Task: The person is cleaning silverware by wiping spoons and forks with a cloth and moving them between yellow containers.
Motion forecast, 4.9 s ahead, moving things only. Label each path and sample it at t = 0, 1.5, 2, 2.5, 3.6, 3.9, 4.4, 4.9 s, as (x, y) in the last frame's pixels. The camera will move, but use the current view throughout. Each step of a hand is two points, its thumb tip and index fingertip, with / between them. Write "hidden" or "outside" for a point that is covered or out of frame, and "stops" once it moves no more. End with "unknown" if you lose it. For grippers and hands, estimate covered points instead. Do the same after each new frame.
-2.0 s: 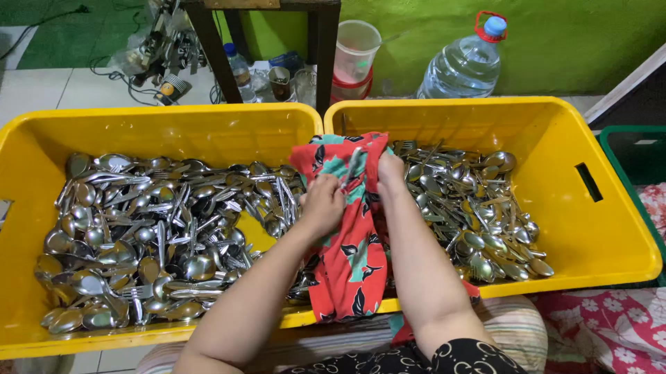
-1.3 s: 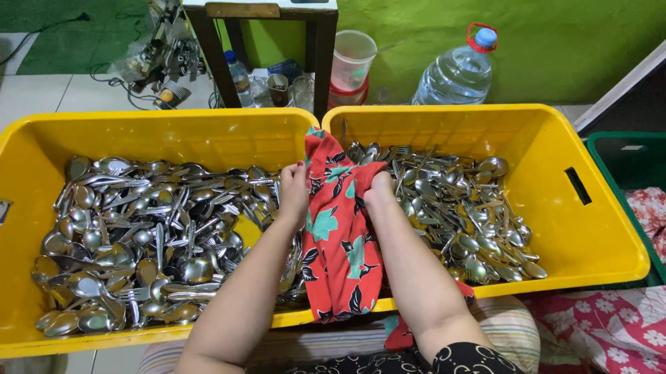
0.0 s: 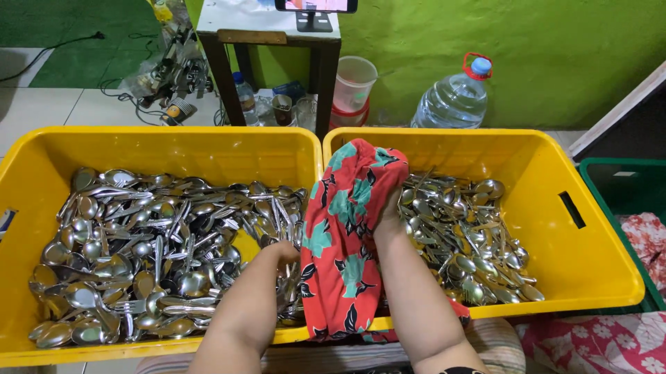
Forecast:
red floral cloth: (346, 234) (347, 251) (349, 251) (350, 248) (352, 246) (350, 248) (350, 248) (363, 244)
steel fork: hidden (338, 168) (346, 174) (351, 189) (352, 175) (347, 189) (347, 191) (367, 199)
left hand: (305, 267)/(293, 261) (329, 197)/(334, 194) (339, 199)/(340, 209) (351, 204)/(347, 212) (346, 200)/(343, 212) (345, 200)/(343, 210) (346, 205)/(344, 215) (360, 218)/(358, 226)
right hand: (401, 167)/(386, 158) (339, 192)/(332, 177) (345, 178)/(340, 169) (367, 174)/(361, 167) (379, 165)/(374, 164) (366, 174)/(361, 168) (355, 173)/(352, 170) (413, 161)/(406, 162)

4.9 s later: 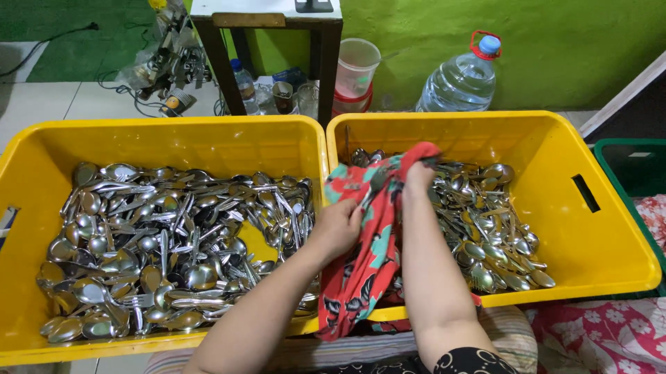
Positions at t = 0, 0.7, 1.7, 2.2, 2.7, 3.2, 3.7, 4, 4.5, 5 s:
red floral cloth: (366, 237) (359, 243) (358, 243) (354, 245) (357, 245) (363, 240) (363, 240) (358, 241) (352, 243) (349, 250)
steel fork: (369, 191) (362, 186) (362, 173) (351, 140) (364, 176) (405, 137) (392, 139) (381, 139) (333, 152) (310, 162)
left hand: (362, 212)/(361, 220) (354, 203)/(353, 212) (350, 198)/(353, 205) (336, 191)/(338, 198) (351, 198)/(352, 206) (384, 231)/(370, 176) (364, 220)/(360, 207) (363, 212)/(349, 213) (317, 170)/(326, 168) (311, 165)/(318, 169)
right hand: (417, 150)/(409, 152) (384, 151)/(381, 153) (371, 164)/(365, 155) (341, 176)/(337, 168) (377, 162)/(372, 154) (381, 159)/(374, 156) (386, 158)/(379, 153) (380, 158)/(376, 151) (342, 179)/(338, 179) (327, 201)/(322, 203)

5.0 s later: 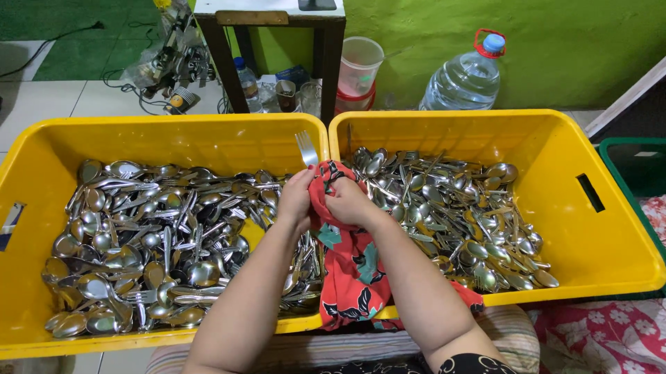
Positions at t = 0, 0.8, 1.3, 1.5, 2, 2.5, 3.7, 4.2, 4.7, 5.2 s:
red floral cloth: (350, 249) (348, 262) (346, 259) (352, 238) (357, 237) (354, 244) (357, 237) (350, 247) (353, 233) (348, 229)
steel fork: (311, 161) (274, 179) (290, 174) (297, 162) (366, 177) (351, 210) hidden (384, 144) (387, 141) hidden
left hand: (312, 164)/(319, 168) (266, 163)/(269, 165) (282, 162)/(293, 161) (285, 158)/(292, 156) (356, 197)/(361, 194) (354, 200)/(355, 206) (311, 169)/(323, 184) (301, 222)/(283, 212) (308, 243)/(295, 249) (288, 217)/(277, 218)
right hand: (328, 200)/(323, 201) (326, 235)/(332, 236) (323, 223)/(329, 219) (354, 168)/(350, 168) (386, 156)/(385, 147) (361, 167)/(354, 168) (388, 159)/(382, 158) (387, 172)/(390, 174) (421, 152)/(407, 151) (374, 155)/(355, 156)

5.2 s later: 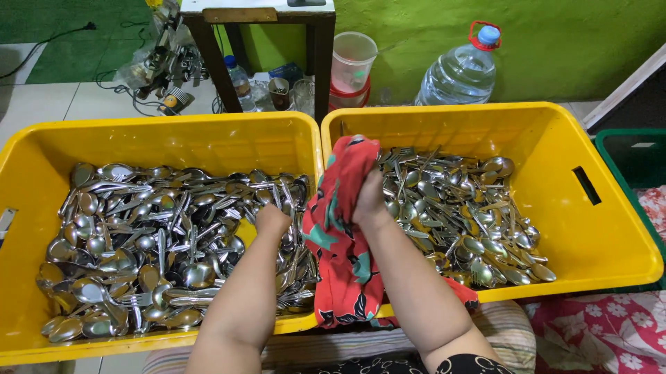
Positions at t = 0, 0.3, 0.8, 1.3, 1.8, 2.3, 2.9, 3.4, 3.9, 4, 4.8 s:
red floral cloth: (343, 229) (349, 213) (343, 223) (341, 230) (340, 233) (341, 233) (343, 232) (346, 240) stops
steel spoon: hidden hidden hidden hidden (276, 156) (296, 181) (326, 174) (330, 178) (331, 184) stops
left hand: (285, 217)/(274, 217) (287, 211)/(277, 212) (278, 204)/(274, 205) (264, 183)/(259, 179) (267, 163)/(267, 160) (291, 184)/(290, 183) (327, 188)/(327, 180) (332, 192)/(336, 191) (335, 189)/(338, 199) stops
right hand: (368, 153)/(349, 154) (373, 153)/(356, 157) (382, 152)/(366, 160) (383, 149)/(366, 160) (340, 162)/(338, 172) (342, 160)/(341, 170) (344, 160)/(347, 151) (333, 168)/(333, 168) (336, 177)/(339, 158) (347, 171)/(348, 157) (347, 181)/(346, 163)

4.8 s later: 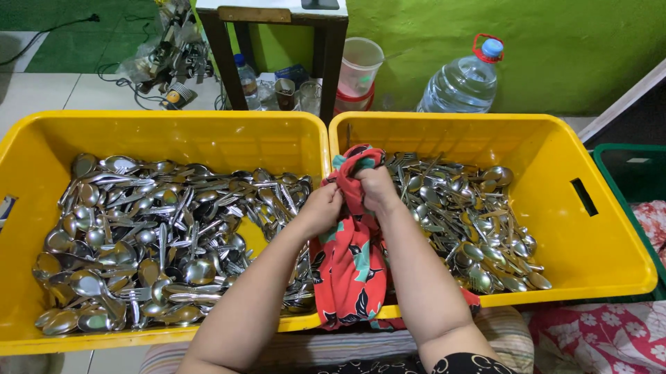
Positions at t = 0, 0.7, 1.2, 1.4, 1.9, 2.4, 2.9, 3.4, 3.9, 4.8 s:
steel spoon: (339, 185) (339, 183) (340, 184) (340, 185) (343, 189) (341, 186) (345, 189) (346, 164) (339, 152) (343, 184)
right hand: (352, 183)/(353, 165) (343, 179)/(349, 164) (348, 183)/(350, 166) (346, 183)/(350, 167) (355, 173)/(360, 159) (351, 179)/(351, 164) (366, 162)/(367, 161) (363, 159)/(361, 160) (345, 173)/(344, 178) (360, 169)/(356, 167)

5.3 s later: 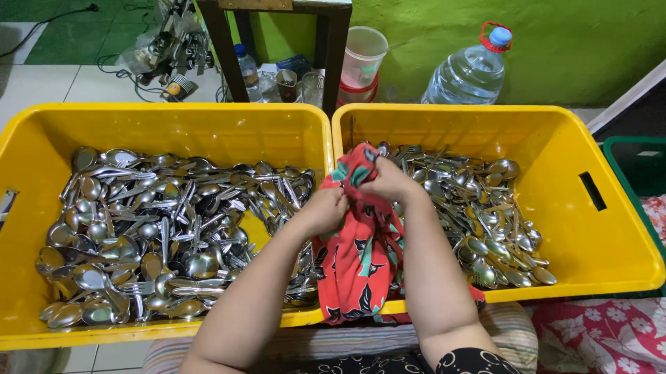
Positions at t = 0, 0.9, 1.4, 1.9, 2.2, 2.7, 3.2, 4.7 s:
left hand: (345, 198)/(343, 208) (346, 197)/(342, 207) (348, 194)/(344, 202) (340, 191)/(337, 201) (343, 189)/(337, 202) (339, 184)/(337, 197) (342, 183)/(346, 186) (340, 189)/(340, 196)
right hand: (364, 192)/(358, 178) (339, 185)/(358, 160) (365, 158)/(366, 168) (354, 182)/(357, 160) (354, 163)/(352, 154) (369, 162)/(361, 165) (357, 169)/(356, 154) (355, 154)/(350, 155)

